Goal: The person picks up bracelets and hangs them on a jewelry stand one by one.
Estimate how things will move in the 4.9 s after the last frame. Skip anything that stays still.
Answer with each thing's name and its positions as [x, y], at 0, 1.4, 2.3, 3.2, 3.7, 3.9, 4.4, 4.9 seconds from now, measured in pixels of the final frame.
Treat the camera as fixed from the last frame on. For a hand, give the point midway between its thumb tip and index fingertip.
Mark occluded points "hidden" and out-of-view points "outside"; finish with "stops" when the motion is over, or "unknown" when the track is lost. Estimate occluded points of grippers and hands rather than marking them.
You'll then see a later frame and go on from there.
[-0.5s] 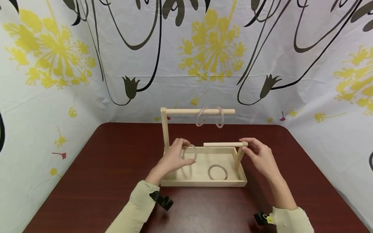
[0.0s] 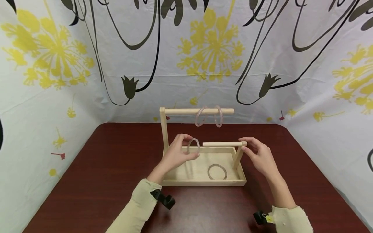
pale translucent bangle: [194, 148] [215, 145] [224, 150] stops
pale translucent bangle: [217, 172] [217, 172] [217, 172] [217, 172] [212, 174] [208, 172] [200, 161] [196, 154]
left hand: [199, 147] [216, 142] [222, 148] [221, 174] [216, 173] [212, 171] [203, 162] [198, 154]

